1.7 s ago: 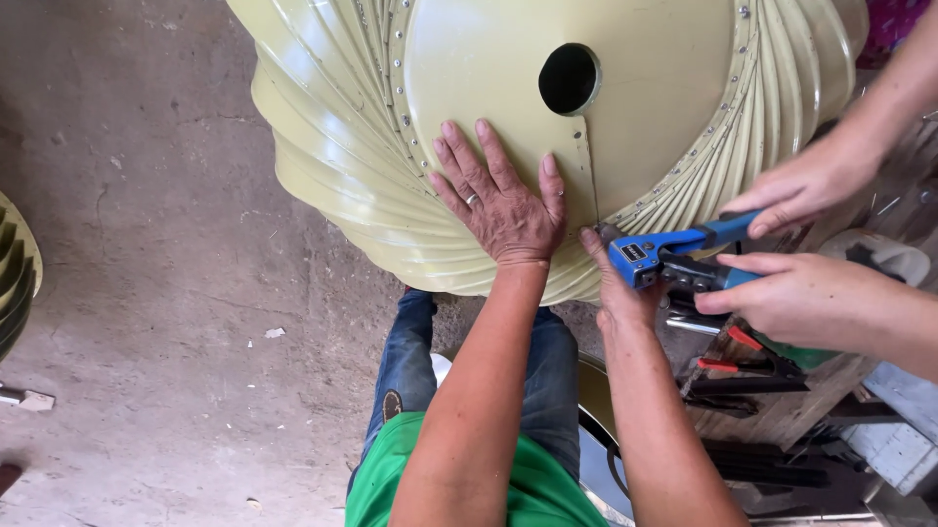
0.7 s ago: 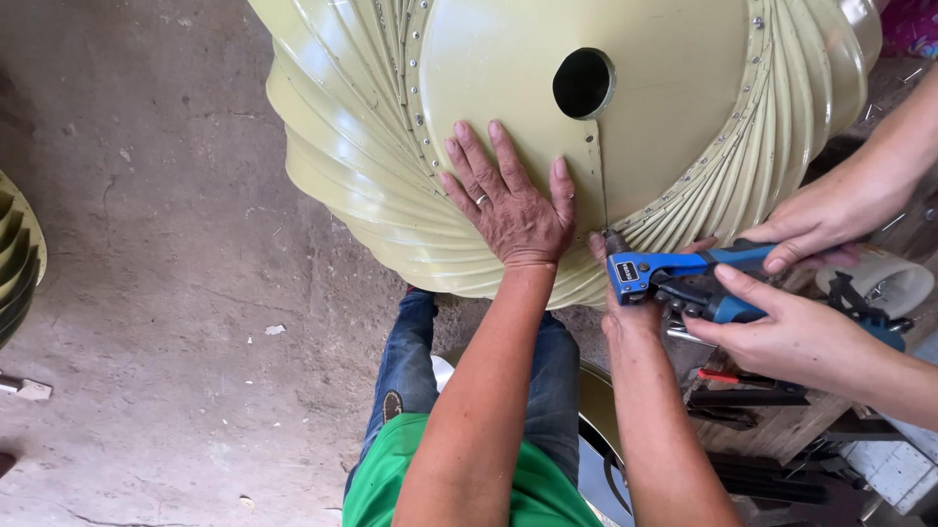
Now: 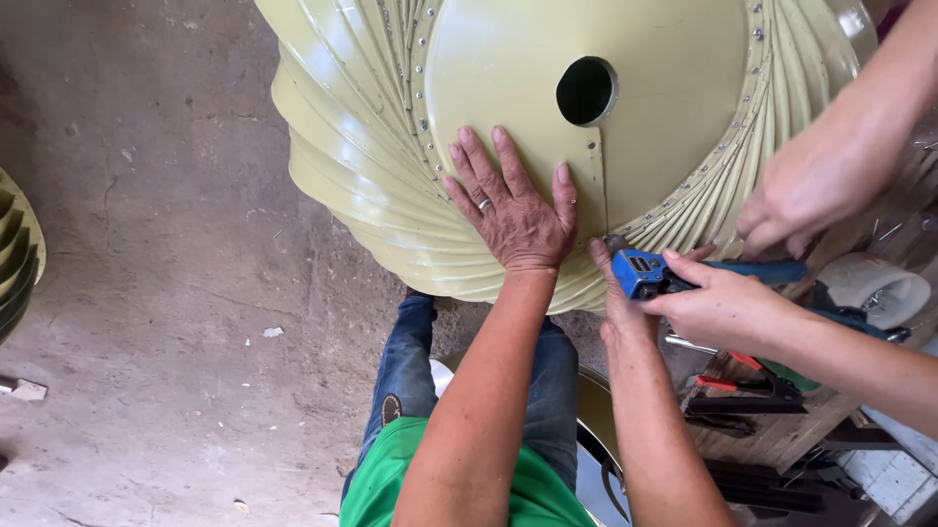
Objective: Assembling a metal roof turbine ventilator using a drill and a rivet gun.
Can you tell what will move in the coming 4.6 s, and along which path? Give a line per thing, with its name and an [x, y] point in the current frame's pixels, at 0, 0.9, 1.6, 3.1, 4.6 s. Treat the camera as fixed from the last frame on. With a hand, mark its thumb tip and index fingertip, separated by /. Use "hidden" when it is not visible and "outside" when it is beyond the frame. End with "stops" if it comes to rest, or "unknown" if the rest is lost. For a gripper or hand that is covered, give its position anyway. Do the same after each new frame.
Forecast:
right hand: [593, 243]/[711, 248] [598, 246]/[657, 243] [596, 247]/[681, 250] [595, 248]/[675, 235] [597, 246]/[648, 237]

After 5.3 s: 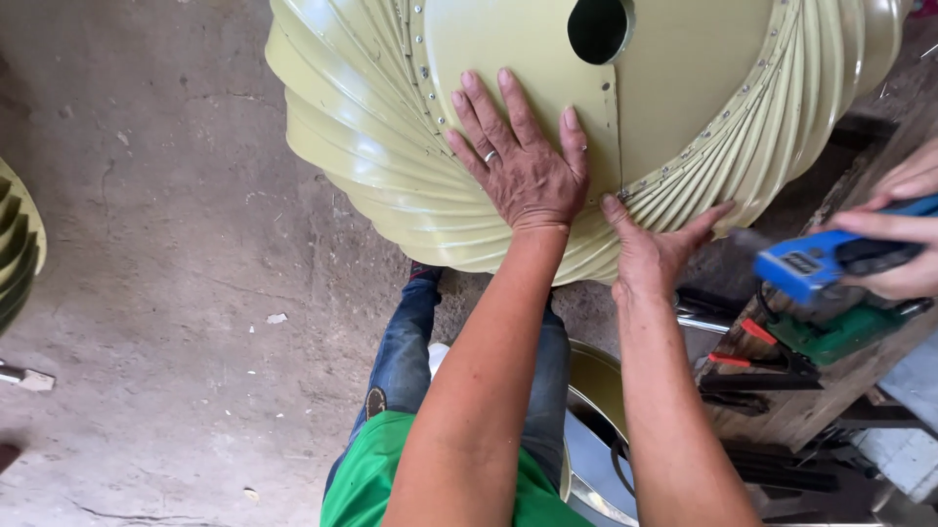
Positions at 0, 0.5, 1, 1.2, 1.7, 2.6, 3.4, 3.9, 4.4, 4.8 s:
pale yellow turbine ventilator with top plate: [583, 62] [597, 110] [604, 113] [594, 125] [595, 125] [601, 122] [599, 125] [590, 130] [588, 122] [583, 119]
left hand: [569, 114]/[502, 73] [564, 119]/[501, 78] [559, 118]/[494, 79] [556, 119]/[486, 80] [560, 118]/[483, 76] [554, 115]/[479, 74] [552, 116]/[475, 73] [539, 154]/[492, 75] [532, 145]/[492, 61] [530, 150]/[484, 58]
right hand: [606, 204]/[734, 206] [605, 220]/[736, 225] [507, 286]/[515, 270] [501, 285]/[514, 277] [477, 264]/[479, 263] [491, 275]/[494, 274] [501, 289]/[508, 289] [433, 272]/[442, 256] [433, 256]/[434, 243] [443, 268]/[448, 266]

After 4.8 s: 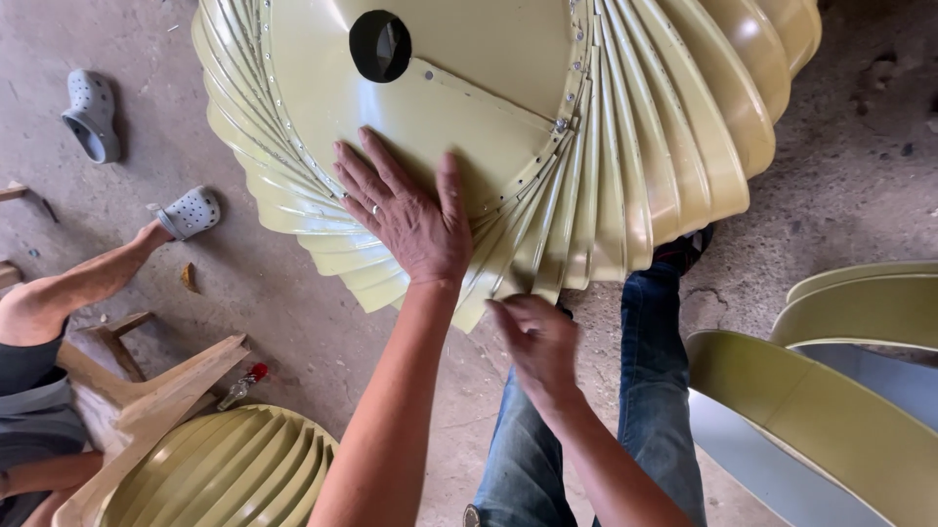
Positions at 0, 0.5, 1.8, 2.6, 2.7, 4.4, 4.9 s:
pale yellow turbine ventilator with top plate: [481, 91] [461, 114] [446, 101] [452, 100] [453, 98] [525, 45] [524, 41]
left hand: [444, 159]/[354, 136] [503, 200]/[437, 149] [493, 189]/[446, 142] [498, 188]/[447, 139] [498, 186]/[446, 137] [453, 139]/[394, 152] [454, 141]/[394, 152]
right hand: [498, 307]/[505, 301] [514, 291]/[515, 282] [499, 280]/[506, 253] [509, 274]/[507, 265] [508, 273]/[508, 260] unknown

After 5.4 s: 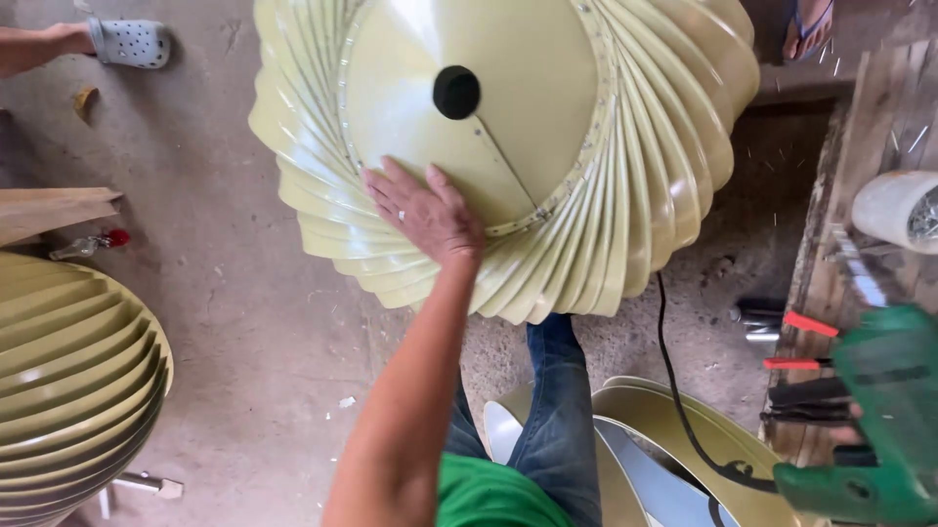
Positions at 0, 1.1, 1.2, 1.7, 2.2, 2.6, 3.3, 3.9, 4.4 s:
green electric drill: [887, 403] [546, 289] [545, 287] [535, 279] [528, 276] [525, 277] stops
pale yellow turbine ventilator with top plate: [491, 124] [441, 107] [441, 107] [439, 103] [440, 100] [444, 96] stops
right hand: [874, 423]/[890, 368] [537, 348]/[578, 264] [537, 347]/[577, 264] [526, 337]/[567, 257] [522, 333]/[552, 247] [523, 344]/[546, 245] [527, 350]/[541, 247] [527, 345]/[539, 242] [526, 339]/[533, 245]

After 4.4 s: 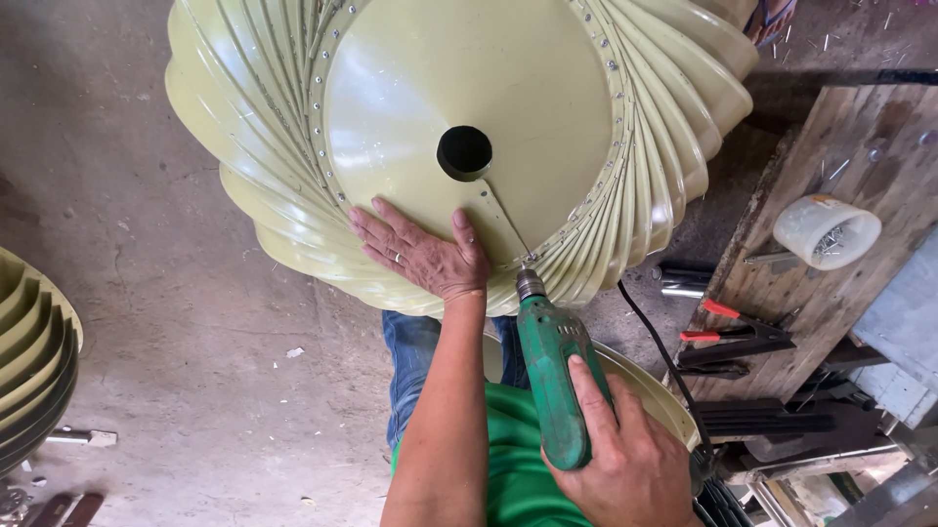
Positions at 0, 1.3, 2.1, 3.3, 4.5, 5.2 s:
green electric drill: [554, 373] [573, 396] [584, 471] [574, 477] stops
pale yellow turbine ventilator with top plate: [462, 135] [478, 143] [496, 164] [494, 166] [476, 172] [477, 168]
right hand: [558, 429]/[575, 355] [566, 462]/[602, 373] [562, 512]/[606, 470] [554, 513]/[599, 475] [556, 514]/[594, 472] [558, 513]/[595, 467]

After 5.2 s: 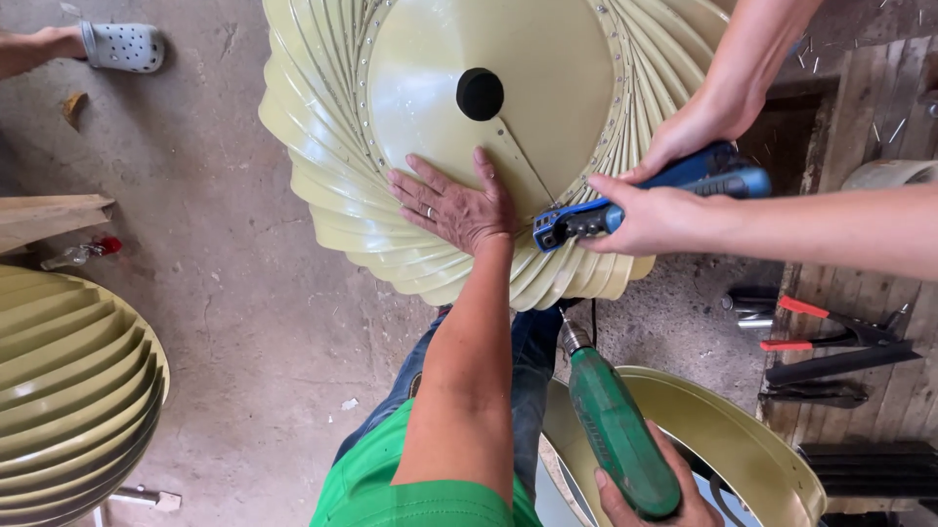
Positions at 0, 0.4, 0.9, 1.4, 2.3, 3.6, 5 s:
green electric drill: [619, 427] [619, 430] [622, 429] [616, 410] [609, 392] [581, 297] [553, 273]
pale yellow turbine ventilator with top plate: [487, 117] [487, 123] [485, 122] [484, 123] [482, 124] [486, 114] [476, 101]
right hand: [606, 479]/[645, 424] [605, 480]/[644, 420] [610, 483]/[649, 423] [603, 463]/[647, 408] [595, 443]/[637, 384] [567, 341]/[612, 286] [545, 322]/[578, 245]

